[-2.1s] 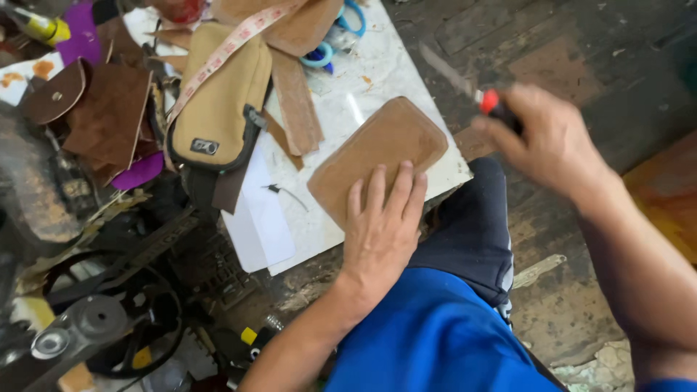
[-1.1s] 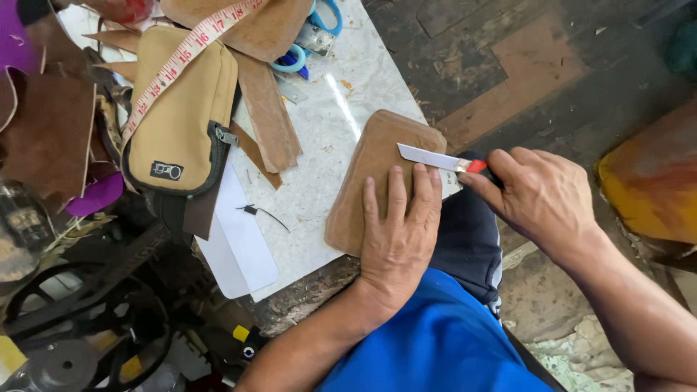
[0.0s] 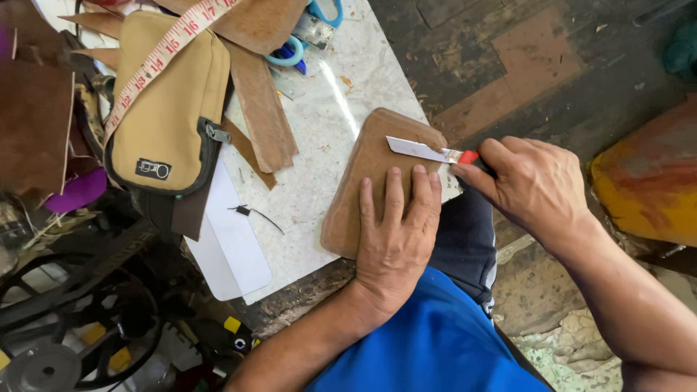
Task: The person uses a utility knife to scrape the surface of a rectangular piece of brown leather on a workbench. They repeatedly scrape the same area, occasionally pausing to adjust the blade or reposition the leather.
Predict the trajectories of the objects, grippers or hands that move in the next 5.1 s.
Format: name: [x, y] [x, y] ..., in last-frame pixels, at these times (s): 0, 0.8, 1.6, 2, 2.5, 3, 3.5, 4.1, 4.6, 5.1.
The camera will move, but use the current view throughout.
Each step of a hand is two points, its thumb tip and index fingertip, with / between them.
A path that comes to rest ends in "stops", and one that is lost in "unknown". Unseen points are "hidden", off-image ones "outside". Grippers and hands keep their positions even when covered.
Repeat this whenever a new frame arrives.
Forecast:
utility knife with red and black handle: [461, 157] [472, 144] [455, 129] [479, 180] [466, 170] [472, 171] [472, 168] [465, 161] [464, 154] [467, 154]
rounded rectangular brown leather piece: [382, 185] [383, 185] [382, 184] [372, 174] stops
right hand: [457, 166]/[502, 171] [465, 156]/[512, 159] [448, 142]/[495, 140] [475, 193]/[519, 197] [465, 181]/[504, 184] [470, 182]/[514, 186] [468, 178]/[514, 184] [463, 171]/[508, 176] [461, 164]/[507, 167] [464, 164]/[510, 165]

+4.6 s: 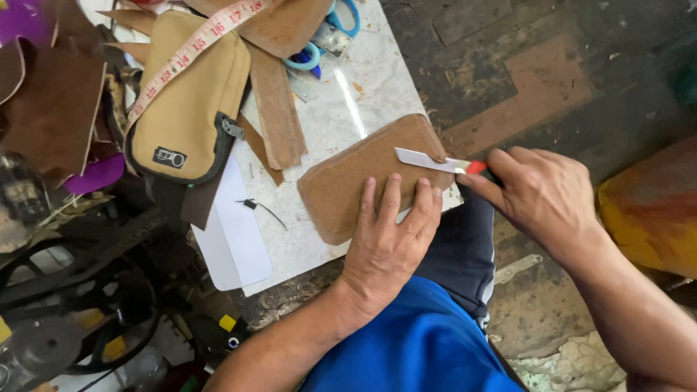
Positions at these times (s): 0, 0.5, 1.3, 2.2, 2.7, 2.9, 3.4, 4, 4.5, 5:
utility knife with red and black handle: [468, 167] [471, 167] [469, 159] [448, 138] [381, 147] [344, 182] [353, 191] [350, 202] stops
left hand: [424, 205]/[436, 190] [425, 211]/[436, 189] [428, 209]/[437, 187] [429, 210]/[437, 189] [435, 302]/[437, 289] [382, 290]/[387, 290] [336, 316]/[327, 296] [316, 321]/[293, 306] [351, 277]/[331, 303] [357, 268]/[345, 276]
right hand: [464, 176]/[509, 182] [467, 177]/[512, 180] [465, 167]/[510, 174] [440, 148]/[488, 149] [380, 168]/[413, 146] [343, 196]/[364, 171] [347, 205]/[365, 179] [345, 215]/[363, 190] stops

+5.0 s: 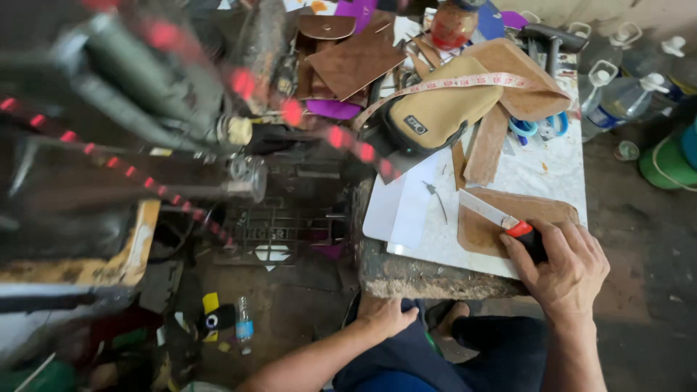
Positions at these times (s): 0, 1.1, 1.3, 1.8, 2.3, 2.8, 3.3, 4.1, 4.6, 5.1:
utility knife with red and black handle: [515, 228] [518, 227] [517, 228] [519, 229] [519, 229] [670, 244] [618, 254] [618, 293] [610, 282] [603, 274]
rounded rectangular brown leather piece: [517, 225] [517, 225] [517, 225] [517, 225] [517, 225] [517, 225] [476, 247] [531, 243] [525, 245] [525, 245]
left hand: [419, 310]/[396, 313] outside outside [464, 384]/[480, 375] [400, 319]/[397, 294] [562, 323]/[589, 281] [494, 327]/[528, 288] [573, 288]/[597, 277] [573, 290]/[598, 273] [578, 284]/[598, 271]
right hand: [503, 233]/[530, 226] [508, 235]/[535, 228] [507, 235]/[534, 227] [508, 236]/[536, 227] [508, 238]/[536, 229] [664, 257]/[644, 268] [617, 260]/[625, 277] [607, 302]/[636, 313] [605, 284]/[636, 313] [597, 275]/[633, 302]

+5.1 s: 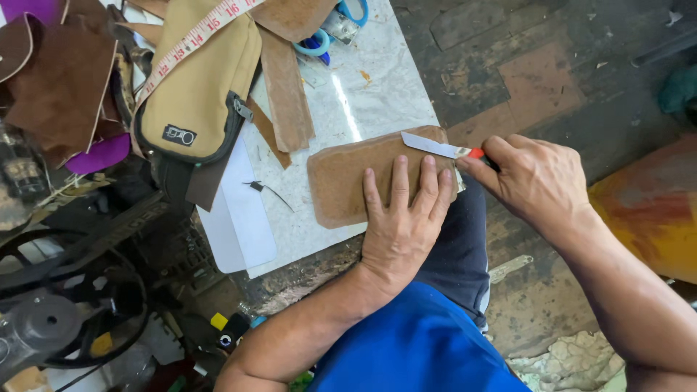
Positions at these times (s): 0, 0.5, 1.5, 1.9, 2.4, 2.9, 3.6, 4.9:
utility knife with red and black handle: [469, 154] [464, 150] [468, 150] [463, 146] [458, 142] [471, 145] [481, 155] [491, 132]
right hand: [463, 160]/[505, 167] [457, 156]/[499, 163] [460, 155]/[501, 167] [456, 150]/[495, 162] [448, 148]/[487, 155] [465, 153]/[498, 157] [477, 159]/[513, 174] [484, 140]/[518, 150]

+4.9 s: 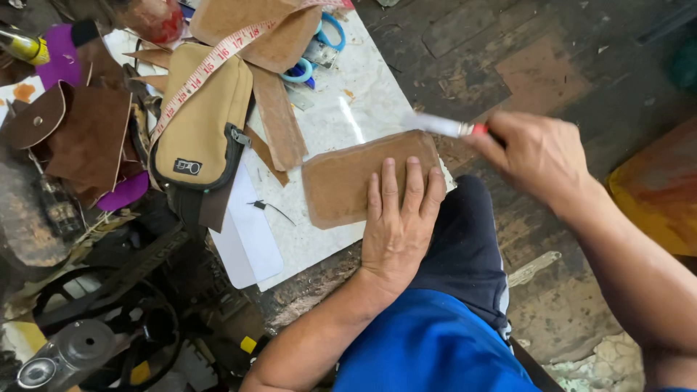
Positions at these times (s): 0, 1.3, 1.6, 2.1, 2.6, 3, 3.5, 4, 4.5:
utility knife with red and black handle: [473, 130] [456, 148] [450, 146] [456, 143] [439, 136] [439, 91] [469, 154] [455, 149] [448, 147]
right hand: [466, 138]/[503, 144] [449, 158]/[492, 155] [443, 156]/[483, 153] [447, 153]/[490, 153] [430, 146]/[473, 146] [433, 96]/[467, 101] [464, 165]/[505, 164] [449, 159]/[489, 153] [441, 157]/[485, 153]

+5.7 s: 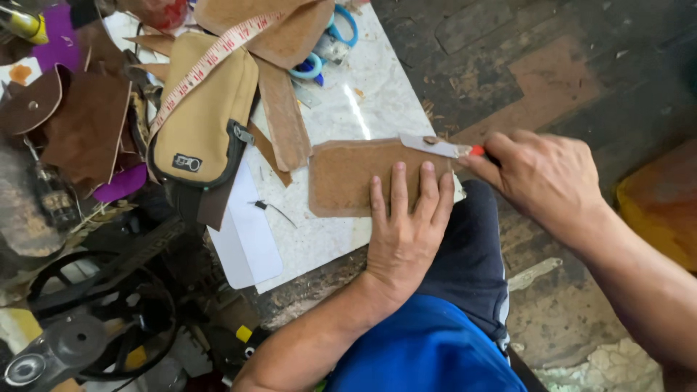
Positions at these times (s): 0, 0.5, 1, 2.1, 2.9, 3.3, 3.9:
utility knife with red and black handle: [470, 151] [516, 119] [475, 163] [492, 104] [481, 170] [478, 167] [465, 163]
rounded rectangular brown leather piece: [380, 177] [382, 176] [379, 186] [378, 181] [385, 162] [384, 157] [379, 160]
right hand: [464, 163]/[507, 163] [511, 122]/[543, 139] [470, 172]/[511, 175] [485, 107]/[524, 125] [473, 182]/[521, 182] [470, 179]/[517, 181] [460, 173]/[506, 173]

